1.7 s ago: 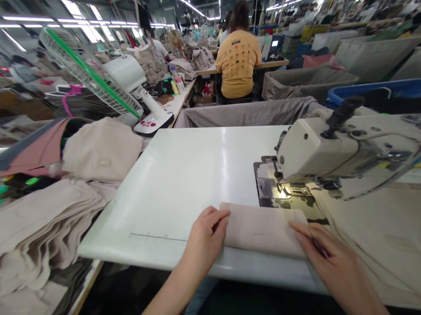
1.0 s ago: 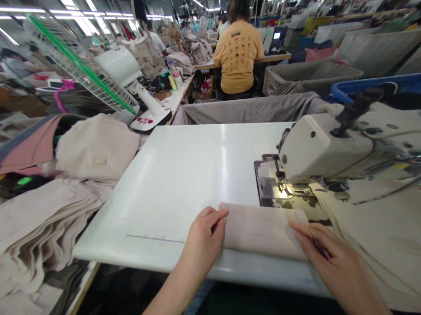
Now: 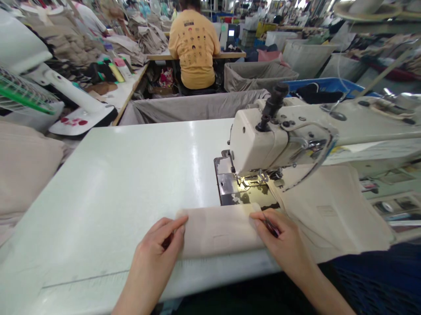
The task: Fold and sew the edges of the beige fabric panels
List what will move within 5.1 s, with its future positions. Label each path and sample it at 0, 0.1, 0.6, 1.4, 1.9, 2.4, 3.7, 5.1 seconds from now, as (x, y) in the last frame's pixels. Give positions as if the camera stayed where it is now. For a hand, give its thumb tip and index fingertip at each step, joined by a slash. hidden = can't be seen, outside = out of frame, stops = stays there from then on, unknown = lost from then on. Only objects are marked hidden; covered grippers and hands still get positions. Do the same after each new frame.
beige fabric panel: (220, 231) (219, 230) (219, 229) (217, 230) (223, 197) (228, 188) (222, 173) (215, 167)
small dark thread snips: (271, 227) (271, 227) (270, 226) (261, 228) (248, 228) (245, 222) (244, 210) (246, 206)
left hand: (183, 227)/(189, 223) (184, 228)/(189, 223) (184, 229)/(189, 223) (183, 226)/(185, 218) (221, 183)/(216, 169) (230, 174)/(235, 164) (235, 205)/(239, 202) (233, 197)/(239, 191)
right hand: (257, 219)/(252, 222) (257, 219)/(251, 222) (257, 217)/(252, 223) (264, 226)/(253, 217) (253, 228)/(243, 219) (247, 222)/(240, 214) (249, 212)/(238, 196) (253, 209)/(240, 195)

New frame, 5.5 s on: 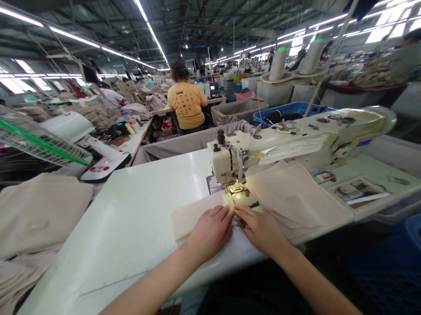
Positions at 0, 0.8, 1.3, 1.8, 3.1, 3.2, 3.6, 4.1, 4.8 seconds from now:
beige fabric panel: (200, 215) (198, 195) (197, 192) (197, 196) (194, 209) (195, 212) (199, 214) stops
small dark thread snips: (241, 222) (234, 205) (235, 211) (242, 209) (238, 220) (235, 222) (235, 212) stops
left hand: (232, 226)/(235, 216) (225, 201)/(227, 199) (224, 199)/(228, 194) (222, 202)/(226, 195) (222, 220)/(228, 213) (221, 219)/(228, 215) (227, 208)/(228, 202) (228, 209)/(228, 204) (228, 208)/(227, 199)
right hand: (248, 224)/(233, 213) (236, 204)/(230, 200) (239, 215)/(231, 205) (243, 211)/(236, 205) (239, 218)/(228, 212) (237, 222)/(225, 215) (235, 213)/(227, 207) (241, 214)/(230, 206) (241, 213)/(229, 204)

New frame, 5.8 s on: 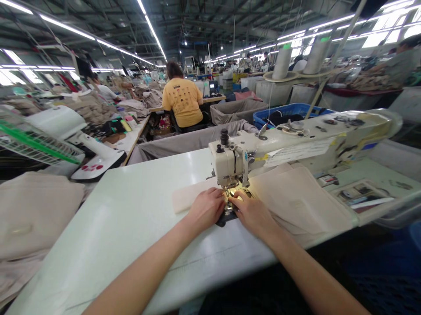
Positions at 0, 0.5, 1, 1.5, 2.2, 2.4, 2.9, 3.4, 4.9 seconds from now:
beige fabric panel: (198, 195) (197, 196) (197, 195) (198, 197) (198, 223) (198, 223) (213, 232) (210, 232) (209, 233)
small dark thread snips: (234, 207) (235, 211) (235, 211) (238, 208) (243, 206) (242, 206) (251, 232) (256, 242) (248, 235)
left hand: (225, 203)/(226, 204) (225, 203)/(228, 201) (225, 202)/(228, 199) (224, 206)/(229, 200) (220, 232)/(231, 224) (210, 226)/(229, 225) (193, 219)/(188, 220) (215, 224)/(222, 216) (226, 232)/(227, 207)
right hand: (237, 208)/(230, 203) (239, 212)/(230, 204) (239, 213)/(230, 204) (242, 210)/(233, 204) (245, 209)/(238, 204) (246, 208)/(238, 203) (254, 231)/(238, 225) (259, 242)/(241, 237) (243, 242)/(236, 211)

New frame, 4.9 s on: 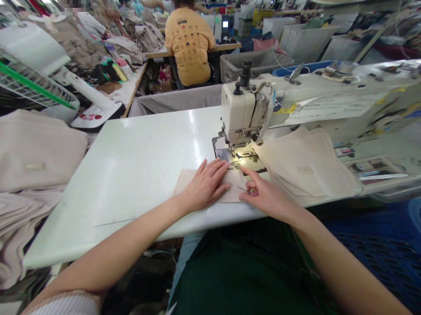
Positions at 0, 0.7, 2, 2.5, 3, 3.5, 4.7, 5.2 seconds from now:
beige fabric panel: (210, 186) (214, 187) (206, 173) (205, 169) (205, 170) (204, 168) (202, 148) (201, 148)
small dark thread snips: (247, 191) (242, 192) (243, 190) (241, 184) (241, 185) (241, 186) (238, 173) (237, 173)
right hand: (242, 195)/(239, 170) (242, 196)/(235, 169) (250, 191)/(236, 184) (246, 184)/(235, 181) (247, 186)/(235, 180) (248, 188)/(235, 177) (242, 175)/(232, 164) (243, 175)/(233, 165)

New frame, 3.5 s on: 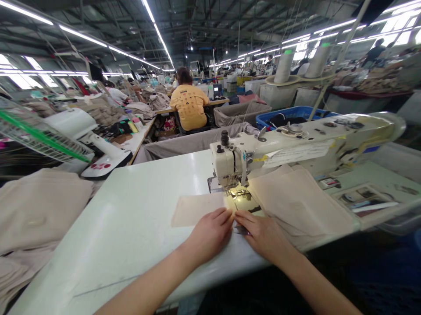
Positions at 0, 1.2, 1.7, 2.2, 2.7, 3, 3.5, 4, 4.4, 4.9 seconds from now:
beige fabric panel: (203, 211) (200, 190) (199, 190) (204, 238) (233, 240) (233, 239) (233, 238) (226, 218) (223, 209) (224, 209)
small dark thread snips: (241, 228) (236, 214) (236, 214) (238, 214) (240, 221) (239, 221) (240, 225) (238, 218) (249, 214) (252, 212)
left hand: (232, 227)/(236, 220) (225, 202)/(230, 195) (224, 202)/(227, 193) (215, 206)/(221, 204) (226, 210)/(230, 203) (225, 210)/(230, 202) (228, 222)/(233, 214) (229, 221)/(232, 217) (227, 216)/(232, 208) (228, 217)/(232, 209)
right hand: (248, 231)/(233, 219) (240, 216)/(229, 205) (241, 216)/(230, 205) (242, 216)/(232, 208) (243, 223)/(233, 212) (243, 223)/(233, 213) (246, 229)/(234, 215) (243, 220)/(231, 212) (251, 216)/(242, 209) (250, 214)/(244, 209)

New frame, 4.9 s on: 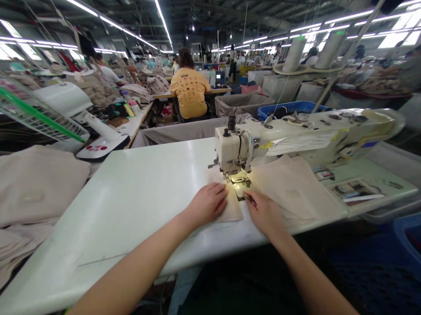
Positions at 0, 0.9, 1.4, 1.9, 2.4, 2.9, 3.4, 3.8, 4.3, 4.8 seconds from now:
beige fabric panel: (223, 194) (209, 189) (197, 143) hidden hidden hidden hidden hidden hidden hidden
beige fabric panel: (294, 190) (294, 190) (294, 190) (288, 194) (257, 201) (226, 213) (220, 206) (219, 207) (216, 211) (217, 213)
small dark thread snips: (249, 199) (249, 199) (246, 201) (295, 200) (265, 224) (271, 228) (263, 203) (252, 209) (254, 213) (254, 215)
left hand: (226, 202)/(231, 195) (210, 193)/(215, 188) (197, 176)/(199, 168) (201, 175)/(201, 171) (240, 217)/(256, 209) (194, 218)/(206, 215) (196, 206)/(196, 215) (194, 205)/(193, 218) (189, 215)/(194, 214) (190, 218)/(196, 217)
right hand: (248, 200)/(242, 196) (249, 202)/(243, 198) (250, 205)/(240, 196) (284, 197)/(285, 204) (268, 222)/(257, 222) (272, 236)/(247, 220) (249, 201)/(256, 202) (241, 208)/(239, 213) (241, 211)/(238, 211) (241, 214)/(240, 213)

